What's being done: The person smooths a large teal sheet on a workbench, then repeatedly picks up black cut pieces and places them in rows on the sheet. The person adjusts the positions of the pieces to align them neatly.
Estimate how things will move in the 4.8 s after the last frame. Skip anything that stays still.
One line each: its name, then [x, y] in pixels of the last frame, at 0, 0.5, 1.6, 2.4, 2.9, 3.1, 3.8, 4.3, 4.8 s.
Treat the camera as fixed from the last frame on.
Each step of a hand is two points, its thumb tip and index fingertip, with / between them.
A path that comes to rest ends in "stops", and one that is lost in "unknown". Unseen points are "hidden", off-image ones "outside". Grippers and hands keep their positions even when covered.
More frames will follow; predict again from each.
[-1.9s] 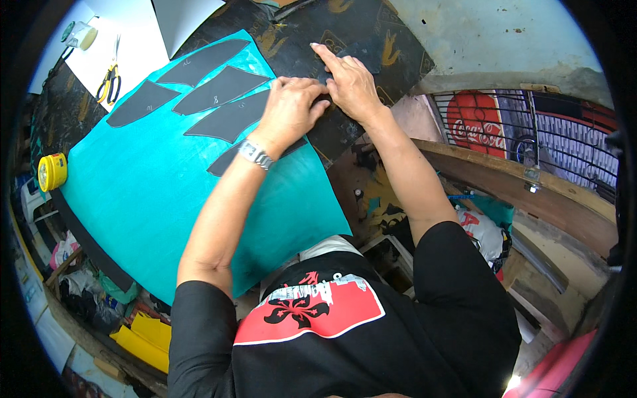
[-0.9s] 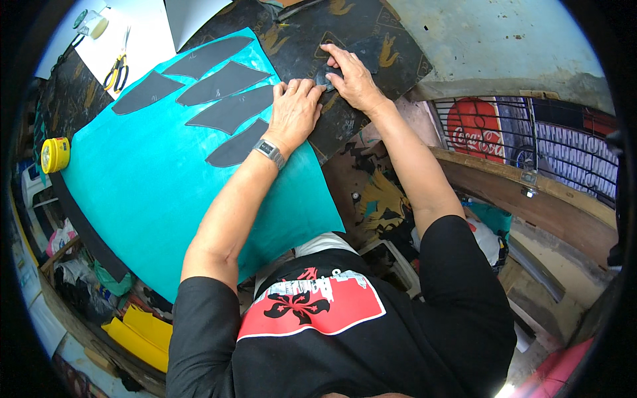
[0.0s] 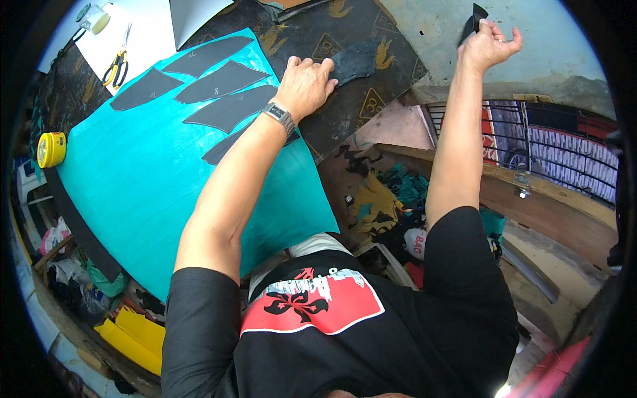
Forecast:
black curved cut piece: [473, 24] [215, 80] [159, 110] [158, 111] [154, 112] [150, 114] [163, 111] stops
left hand: [335, 82]/[329, 68] [223, 86]/[218, 80] [136, 113]/[134, 121] [133, 110]/[134, 115] [125, 112]/[125, 115] [120, 114]/[120, 115] [137, 110]/[136, 116] stops
right hand: [475, 19]/[508, 28] [256, 36]/[271, 10] [187, 105]/[188, 81] [190, 107]/[190, 82] [183, 109]/[189, 81] [180, 110]/[186, 84] [191, 108]/[194, 86] [193, 104]/[204, 75] [201, 112]/[203, 78]

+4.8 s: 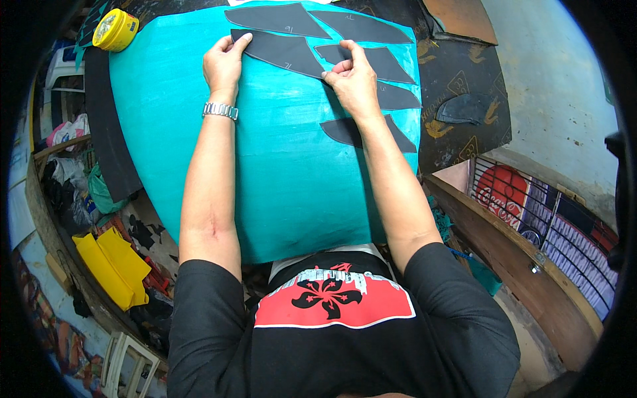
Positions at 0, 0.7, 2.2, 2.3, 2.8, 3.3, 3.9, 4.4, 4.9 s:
black curved cut piece: [282, 52] [292, 64] [272, 52] [267, 52] [274, 52] stops
left hand: [248, 35]/[243, 40] [301, 76]/[291, 66] [233, 38]/[205, 36] [228, 38]/[201, 38] [240, 39]/[210, 35] [240, 37]/[212, 34] [241, 34]/[212, 31] [270, 38]/[253, 9] [302, 63]/[282, 33]
right hand: [326, 75]/[343, 45] [320, 41]/outside [322, 66]/[330, 48] [319, 67]/[327, 47] [322, 67]/[332, 46] [318, 67]/[331, 46] [319, 68]/[329, 49] [316, 66]/[329, 48] [352, 74]/[377, 46]

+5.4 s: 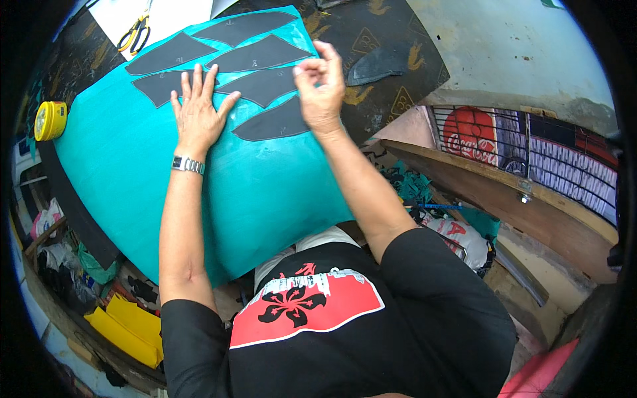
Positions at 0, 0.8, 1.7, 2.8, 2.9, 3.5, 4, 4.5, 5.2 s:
black curved cut piece: [376, 66] [420, 56] [171, 128] [199, 114] stops
left hand: [239, 96]/[213, 67] [379, 90]/[369, 77] [172, 124]/[168, 118] [168, 115]/[164, 118] [168, 115]/[165, 117] [169, 117]/[151, 116] [242, 143]/[230, 107] [203, 130]/[191, 103] [332, 110]/[334, 87]
right hand: [296, 72]/[316, 43] [439, 62]/[460, 60] [281, 67]/[256, 68] [243, 101]/[250, 77] [243, 101]/[250, 75] [248, 100]/[260, 61] [250, 104]/[258, 59] [214, 161]/[212, 113] [370, 82]/[364, 51]

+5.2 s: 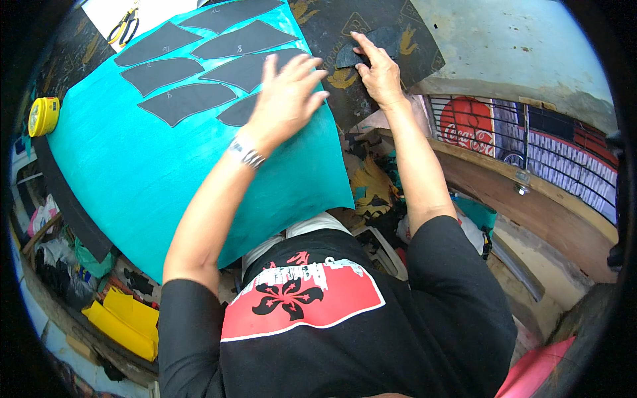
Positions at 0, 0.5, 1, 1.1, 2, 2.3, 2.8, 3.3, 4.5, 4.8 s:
black curved cut piece: [368, 46] [369, 46] [387, 42] [419, 36] [284, 160] [301, 189] [275, 159] [286, 141] [274, 142] [277, 139]
left hand: [321, 94]/[322, 71] [333, 79]/[340, 64] [350, 68]/[341, 63] [351, 60]/[346, 55] [277, 169]/[271, 127] [303, 228]/[303, 187] [265, 149]/[268, 143] [249, 137]/[246, 135] stops
right hand: [361, 67]/[355, 35] [347, 64]/[353, 29] [398, 41]/[421, 24] [440, 36]/[467, 34] [338, 150]/[327, 113] [313, 166]/[293, 119] [314, 177]/[303, 129] [319, 138]/[325, 106] [319, 127]/[341, 91] [321, 122]/[343, 86]

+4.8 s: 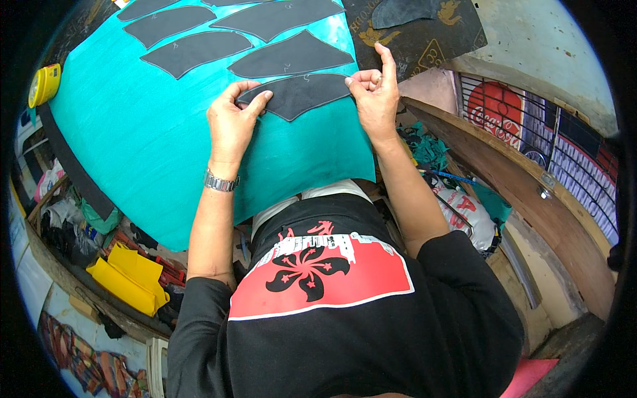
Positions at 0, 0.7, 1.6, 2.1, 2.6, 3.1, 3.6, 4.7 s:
black curved cut piece: [297, 95] [302, 94] [281, 96] stops
black curved cut piece: [406, 10] [406, 10] [406, 10] [406, 10] [405, 7] [555, 32] [229, 85] [193, 95]
left hand: [268, 94]/[259, 85] [272, 94]/[261, 86] [278, 96]/[268, 68] [311, 116]/[307, 77] [364, 40]/[370, 20] [380, 27]/[371, 19] [221, 68]/[220, 51] [192, 92]/[178, 82]
right hand: [348, 81]/[376, 46] [372, 76]/[405, 44] [380, 53]/[423, 18] [392, 27]/outside [391, 23]/outside [556, 38]/[586, 66] [256, 50]/outside [243, 85]/[236, 45]

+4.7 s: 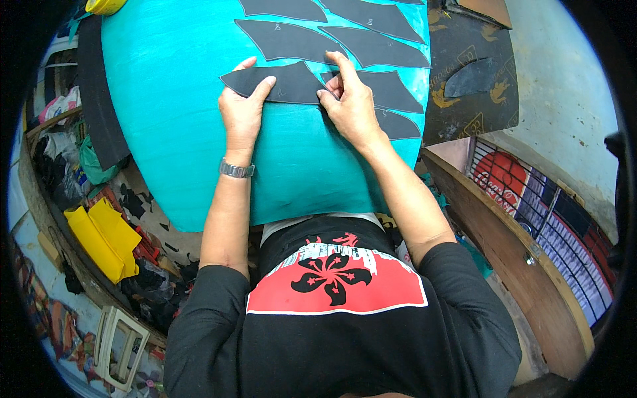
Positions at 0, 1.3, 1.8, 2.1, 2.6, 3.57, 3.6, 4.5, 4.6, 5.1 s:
black curved cut piece: [281, 84] [282, 87] [275, 84] [271, 92] [276, 81] [278, 90] [278, 90] [277, 82] [276, 83] [271, 81]
left hand: [270, 79]/[257, 63] [259, 81]/[233, 57] [254, 82]/[217, 46] [255, 92]/[212, 39] [258, 83]/[225, 37] [258, 85]/[227, 52] [258, 84]/[227, 52] [259, 80]/[230, 51] [259, 79]/[230, 51] [311, 119]/[309, 79]
right hand: [320, 94]/[330, 56] [333, 93]/[346, 66] [336, 95]/[350, 59] [329, 104]/[335, 58] [325, 100]/[329, 56] [328, 101]/[340, 71] [328, 100]/[340, 70] [264, 134]/[260, 86] [264, 135]/[269, 85] [293, 135]/[310, 87]

